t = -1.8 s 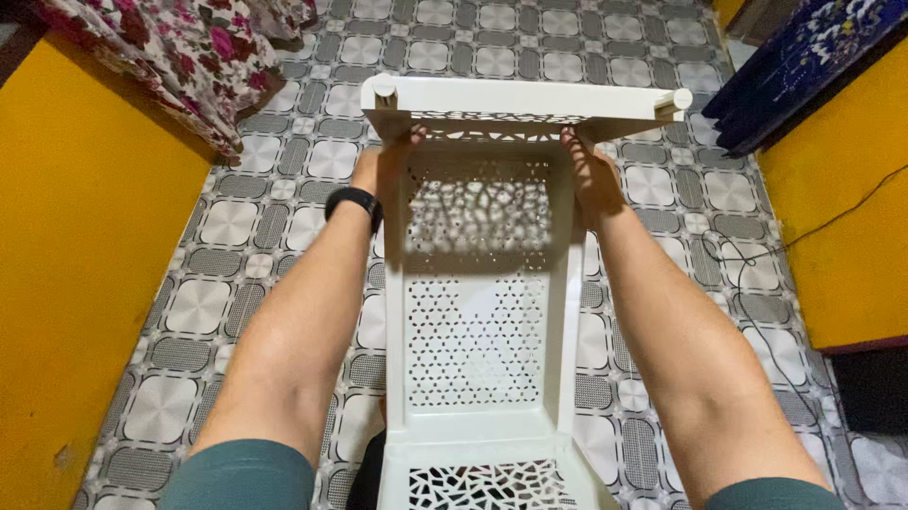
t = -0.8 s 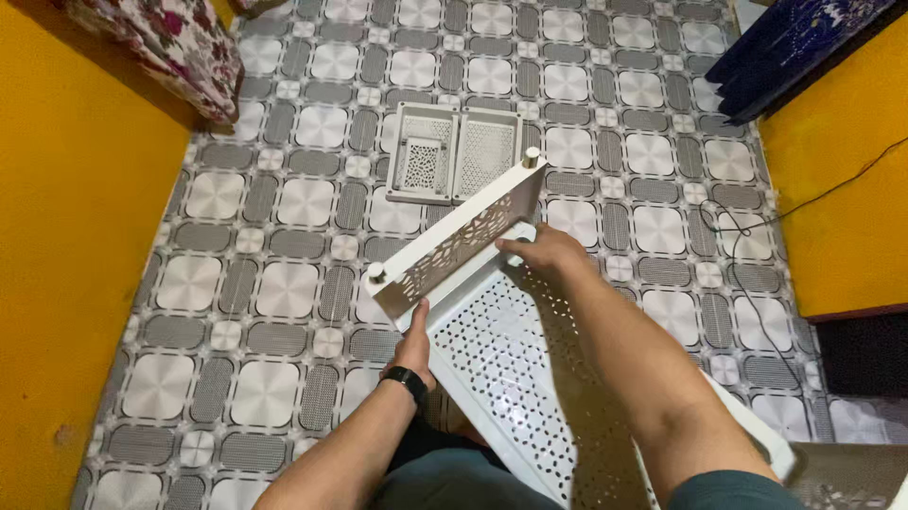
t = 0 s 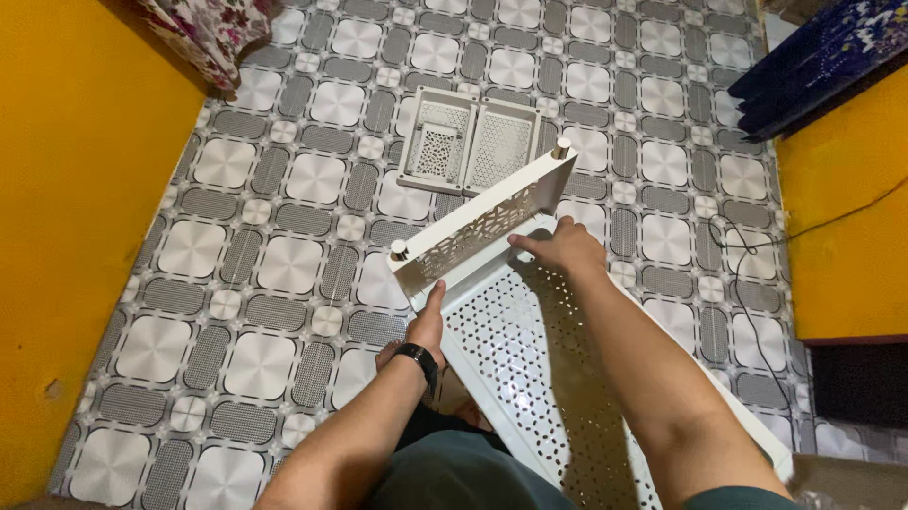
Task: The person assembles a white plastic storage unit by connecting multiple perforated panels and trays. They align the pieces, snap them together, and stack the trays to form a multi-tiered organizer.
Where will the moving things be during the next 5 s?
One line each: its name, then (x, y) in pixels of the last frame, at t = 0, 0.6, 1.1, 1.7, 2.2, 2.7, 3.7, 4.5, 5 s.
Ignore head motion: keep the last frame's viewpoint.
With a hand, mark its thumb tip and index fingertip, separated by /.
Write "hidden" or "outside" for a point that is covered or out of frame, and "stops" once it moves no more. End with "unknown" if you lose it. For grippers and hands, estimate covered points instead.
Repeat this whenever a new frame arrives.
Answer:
white plastic tiered storage rack: (522, 326) (534, 341) (541, 319) (540, 322) (539, 333) (520, 335) (526, 337) (518, 325) (523, 335)
left hand: (438, 283)/(445, 303) (422, 278)/(437, 291) (415, 261)/(429, 269) (416, 278)/(431, 282) (414, 287)/(429, 294) (425, 302)/(446, 312) (429, 290)/(445, 302) (433, 290)/(440, 301) (440, 288)/(444, 300)
right hand: (512, 240)/(565, 228) (503, 244)/(546, 200) (466, 287)/(469, 237) (449, 312)/(437, 268) (485, 263)/(486, 227) (519, 239)/(548, 236) (481, 266)/(546, 213) (556, 227)/(563, 228) (533, 229)/(547, 239)

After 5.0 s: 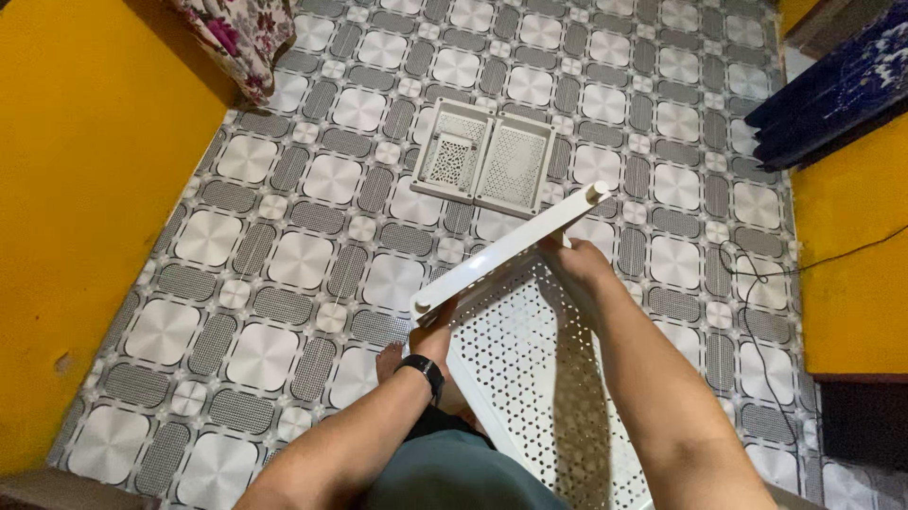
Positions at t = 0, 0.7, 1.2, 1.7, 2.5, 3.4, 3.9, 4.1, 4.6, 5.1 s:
white plastic tiered storage rack: (528, 347) (559, 328) (586, 351) (572, 364) (506, 326) (490, 324) (500, 330) (500, 338) stops
left hand: (448, 296)/(451, 308) (494, 338)/(484, 309) (624, 260)/(629, 170) (599, 305)/(542, 247) (549, 383)/(515, 328) (531, 392)/(538, 302) (524, 386)/(535, 322) (502, 376)/(541, 328) (504, 386)/(532, 351) (508, 386)/(531, 350)
right hand: (543, 242)/(556, 253) (628, 223)/(614, 196) (769, 291)/(712, 237) (838, 378)/(761, 324) (690, 367)/(653, 349) (664, 353)/(634, 350) (660, 375)/(635, 364) (655, 377)/(628, 365) (725, 339)/(645, 339) (747, 336)/(667, 335)

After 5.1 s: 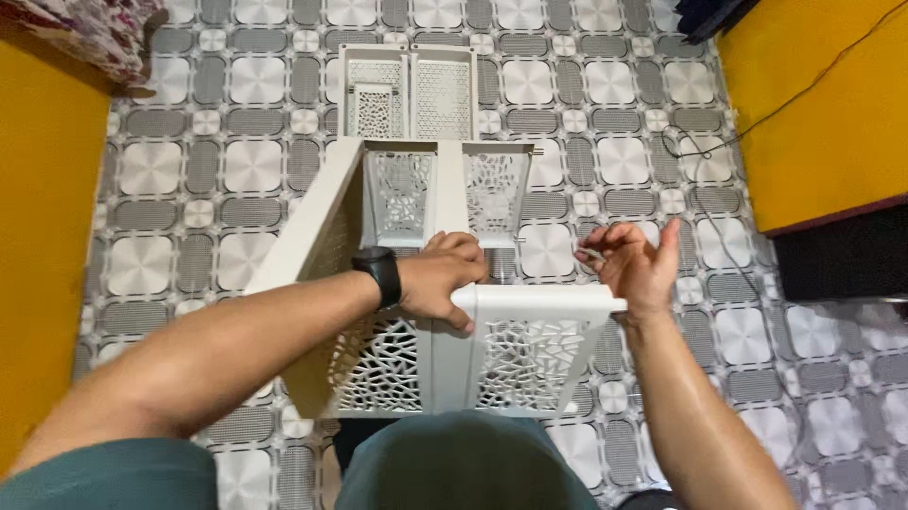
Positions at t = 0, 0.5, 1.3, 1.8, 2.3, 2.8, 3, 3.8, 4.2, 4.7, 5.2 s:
white plastic tiered storage rack: (440, 290) (441, 294) (469, 247) (440, 272) (424, 293) (429, 296) (429, 299) (434, 304) (455, 296) (464, 293) (481, 276)
left hand: (462, 334)/(478, 292) (459, 328)/(466, 294) (384, 210)/(382, 180) (347, 253)/(354, 234) (361, 178)/(296, 94) (521, 206)/(471, 162) (529, 213)/(482, 165) (535, 229)/(491, 179) (347, 211)/(275, 150) (378, 233)/(407, 243) (386, 213)/(411, 225)
right hand: (679, 220)/(606, 240) (672, 229)/(610, 244) (599, 322)/(577, 265) (587, 140)/(581, 113) (552, 163)/(549, 141) (562, 228)/(555, 204) (596, 204)/(594, 172) (549, 158)/(542, 170) (579, 158)/(569, 169) (595, 167)/(584, 176) (603, 108)/(613, 62)

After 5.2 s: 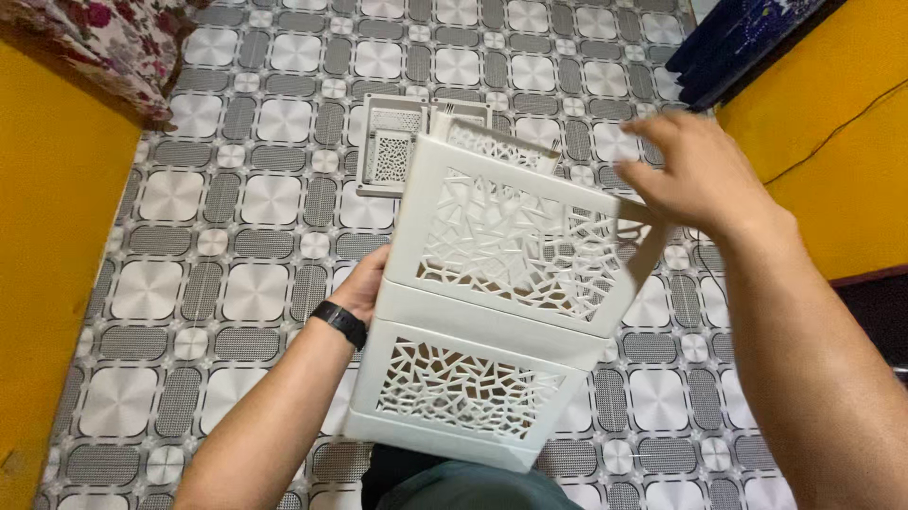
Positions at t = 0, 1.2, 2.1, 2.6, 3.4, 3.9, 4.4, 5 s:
white plastic tiered storage rack: (494, 312) (475, 322) (481, 309) (481, 307) (495, 288) (498, 333) (489, 337) (498, 334)
left hand: (405, 246)/(428, 259) (418, 270)/(409, 266) (465, 331)/(463, 306) (462, 338)/(453, 315) (416, 287)/(404, 278) (436, 313)/(441, 292) (422, 322)/(430, 302) (436, 329)/(440, 306)
right hand: (620, 163)/(628, 124) (428, 248)/(455, 222) (535, 252)/(526, 203) (481, 248)/(493, 229) (665, 130)/(653, 122) (642, 198)/(624, 220) (625, 209)/(608, 235) (557, 166)/(572, 156)

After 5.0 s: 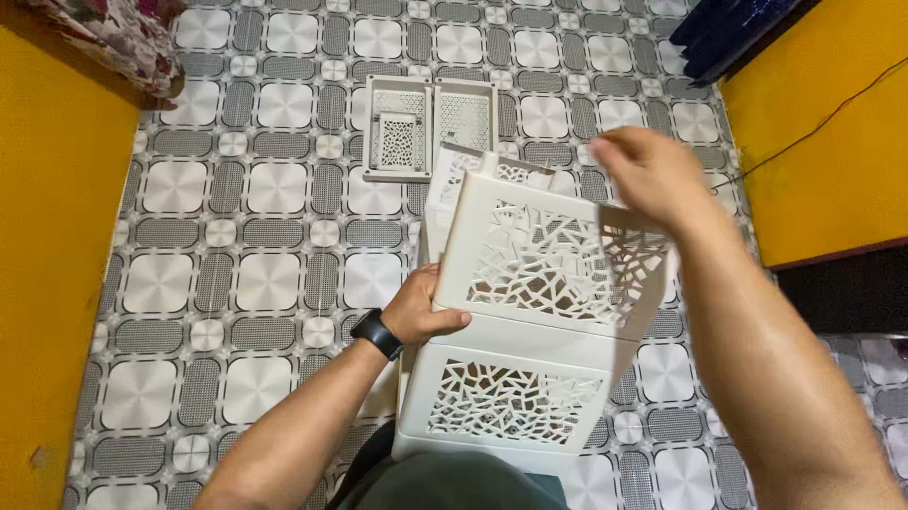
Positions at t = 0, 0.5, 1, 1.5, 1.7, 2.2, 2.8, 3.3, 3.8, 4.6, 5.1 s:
white plastic tiered storage rack: (528, 323) (524, 322) (524, 319) (524, 320) (525, 320) (523, 321) (522, 325) (526, 336) (526, 337) (551, 325) (548, 324)
left hand: (466, 318)/(468, 294) (467, 317)/(467, 292) (468, 320)/(470, 291) (471, 318)/(472, 285) (470, 321)/(471, 287) (473, 320)/(473, 288) (535, 156)/(498, 139) (507, 173)/(493, 185) (503, 206)/(473, 175) (500, 339)/(503, 295) (496, 333)/(502, 289)
right hand: (592, 151)/(604, 140) (540, 181)/(569, 219) (492, 151)/(502, 176) (450, 199)/(485, 199) (457, 193)/(478, 145) (556, 193)/(563, 214) (553, 198)/(590, 237) (552, 209)/(587, 246) (552, 205)/(584, 240) (533, 237)/(549, 231) (519, 246)/(538, 222)

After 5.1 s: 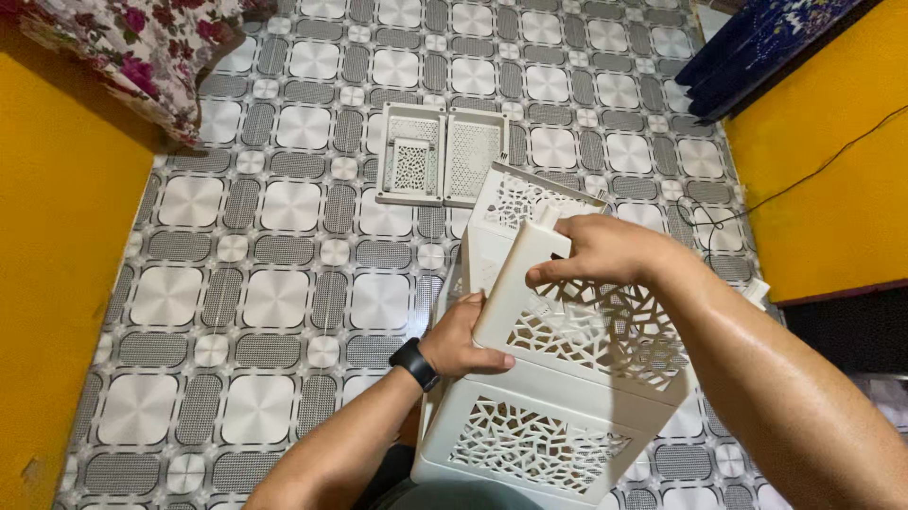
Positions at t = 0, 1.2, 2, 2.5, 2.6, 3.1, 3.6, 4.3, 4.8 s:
white plastic tiered storage rack: (560, 354) (549, 345) (542, 348) (546, 346) (548, 342) (547, 342) (540, 342) (527, 334) (544, 332)
left hand: (509, 362)/(515, 318) (501, 343)/(498, 320) (507, 337)/(502, 320) (505, 339)/(498, 320) (505, 339)/(500, 314) (508, 341)/(507, 314) (501, 340)/(489, 316) (473, 314)/(463, 308) (492, 318)/(482, 305)
right hand: (534, 278)/(550, 255) (663, 236)/(675, 226) (623, 240)/(634, 265) (569, 215)/(558, 220) (573, 222)/(561, 225) (539, 189)/(547, 181) (485, 219)/(510, 225) (666, 241)/(661, 252) (559, 219)/(579, 191)

